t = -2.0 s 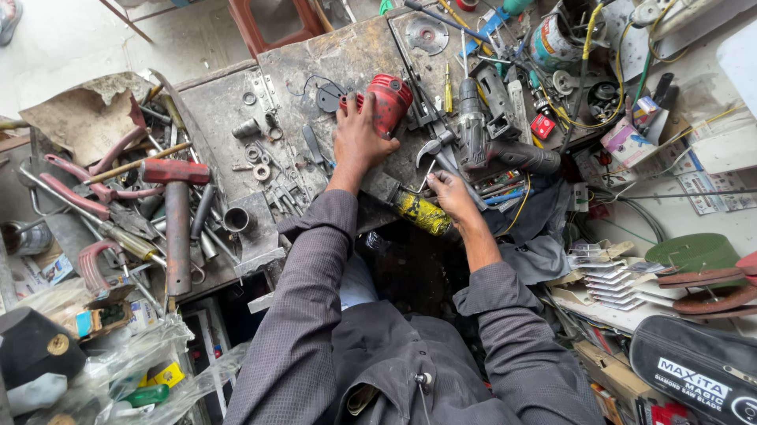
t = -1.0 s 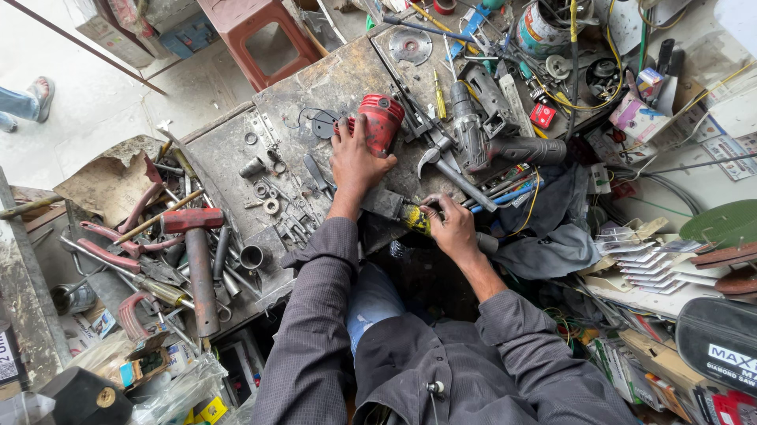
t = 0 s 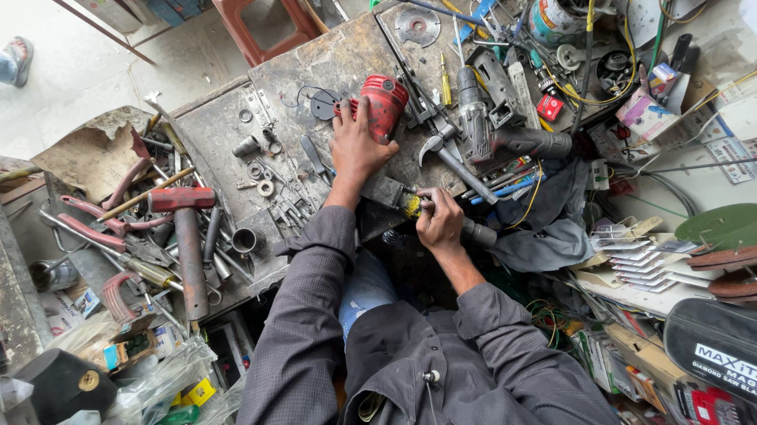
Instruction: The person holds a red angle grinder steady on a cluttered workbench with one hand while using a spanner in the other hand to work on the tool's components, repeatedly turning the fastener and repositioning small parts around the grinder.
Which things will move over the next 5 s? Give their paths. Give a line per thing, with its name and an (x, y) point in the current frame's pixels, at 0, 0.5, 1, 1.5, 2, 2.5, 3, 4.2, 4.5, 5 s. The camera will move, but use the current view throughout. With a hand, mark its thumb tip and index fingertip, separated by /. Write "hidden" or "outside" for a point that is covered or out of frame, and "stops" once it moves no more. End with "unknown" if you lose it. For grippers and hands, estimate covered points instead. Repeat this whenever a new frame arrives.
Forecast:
L-shaped steel hex key: (416, 194) (428, 183) (427, 185) (428, 176) (428, 176) (433, 172) (436, 172) (433, 189) (425, 194) (422, 193)
right hand: (427, 196)/(421, 193) (436, 151)/(429, 158) (428, 119)/(427, 97) (425, 110)/(438, 85) (454, 109)/(450, 115) (425, 167)/(422, 175) (435, 162)/(430, 175) (438, 189)/(442, 182) (435, 195)/(437, 189) (436, 199)/(431, 193)

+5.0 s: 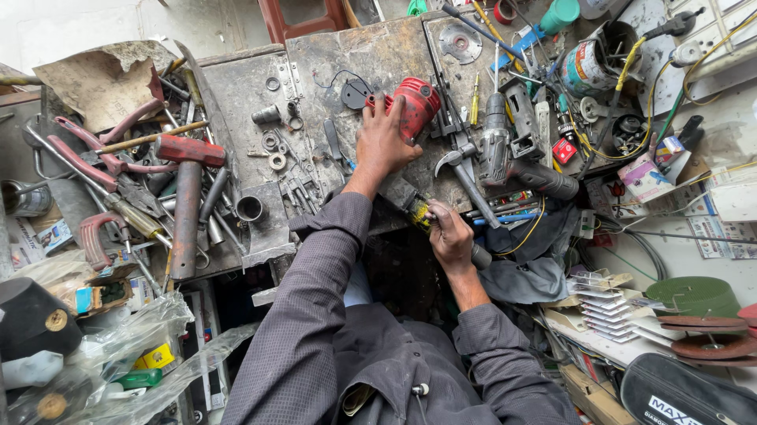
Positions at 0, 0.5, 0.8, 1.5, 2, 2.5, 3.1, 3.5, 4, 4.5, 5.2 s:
L-shaped steel hex key: (427, 203) (424, 201) (426, 200) (441, 190) (437, 198) (439, 192) stops
right hand: (435, 212)/(432, 205) (434, 209)/(429, 203) (432, 209)/(427, 202) (449, 175)/(440, 172) (447, 142)/(450, 122) (447, 129)/(468, 105) (437, 128)/(449, 99) (423, 159)/(421, 115) (423, 153)/(420, 118) (426, 151)/(431, 110) (446, 177)/(448, 181)

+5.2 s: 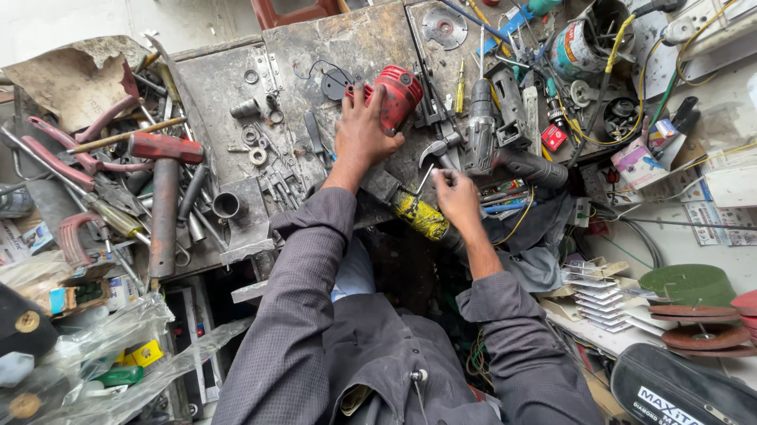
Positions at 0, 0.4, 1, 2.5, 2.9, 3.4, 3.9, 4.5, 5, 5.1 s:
L-shaped steel hex key: (425, 179) (436, 180) (407, 197) (404, 192) (408, 194) (425, 186) (417, 193) (421, 190) (424, 180) (426, 177)
right hand: (434, 167)/(437, 172) (431, 165)/(426, 172) (408, 199)/(414, 194) (415, 200)/(412, 195) (420, 196)/(415, 196) (438, 159)/(447, 144) (432, 134)/(436, 108) (433, 117)/(452, 96) (432, 166)/(439, 170) (421, 175)/(427, 180)

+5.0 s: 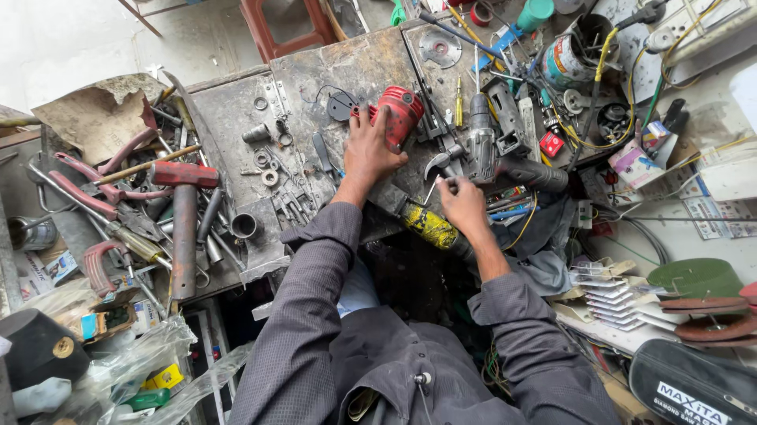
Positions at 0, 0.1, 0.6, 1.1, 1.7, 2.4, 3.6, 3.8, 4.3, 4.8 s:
L-shaped steel hex key: (431, 191) (431, 188) (445, 199) (422, 208) (416, 205) (416, 205) (427, 204) (428, 201) (429, 194) (429, 194)
right hand: (436, 177)/(443, 180) (426, 186)/(432, 191) (442, 196)/(447, 195) (424, 208)/(428, 205) (423, 213)/(423, 206) (425, 209)/(423, 205) (434, 139)/(434, 124) (434, 146)/(435, 129) (429, 139)/(444, 114) (448, 122)/(455, 113)

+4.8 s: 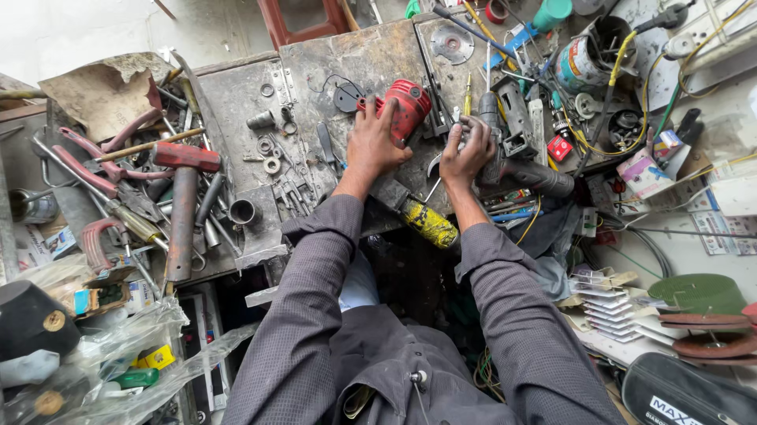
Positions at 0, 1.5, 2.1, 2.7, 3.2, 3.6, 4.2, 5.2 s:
L-shaped steel hex key: (432, 190) (420, 202) (419, 201) (432, 196) (431, 195) (430, 194) (430, 194) (437, 196)
right hand: (454, 120)/(462, 111) (428, 216)/(425, 206) (428, 212)/(423, 204) (443, 177)/(430, 182) (443, 140)/(445, 119) (446, 141)/(458, 117) (455, 117)/(460, 110) (432, 195)/(439, 194)

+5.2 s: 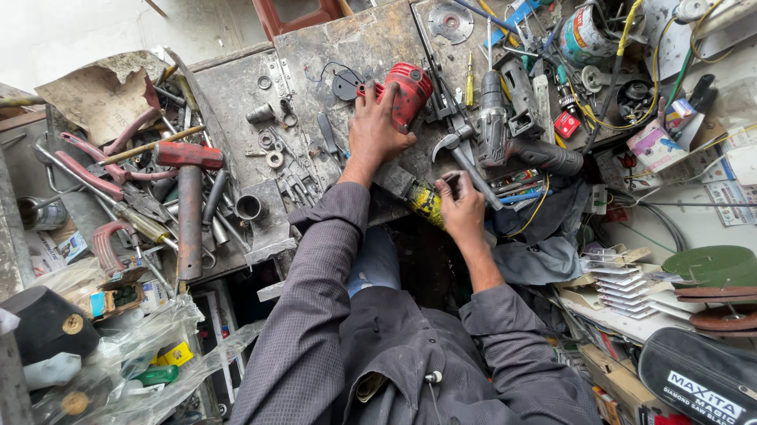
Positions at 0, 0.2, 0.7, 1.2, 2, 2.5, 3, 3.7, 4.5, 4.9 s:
L-shaped steel hex key: (444, 181) (434, 186) (423, 187) (423, 187) (431, 182) (435, 179) (435, 179) (440, 169) (425, 189) (425, 190)
right hand: (438, 180)/(445, 179) (432, 188)/(438, 184) (430, 201)/(429, 194) (435, 195)/(429, 189) (444, 120)/(451, 98) (444, 121)/(464, 94) (455, 102)/(459, 93) (432, 162)/(430, 174) (432, 201)/(431, 194) (436, 196)/(433, 190)

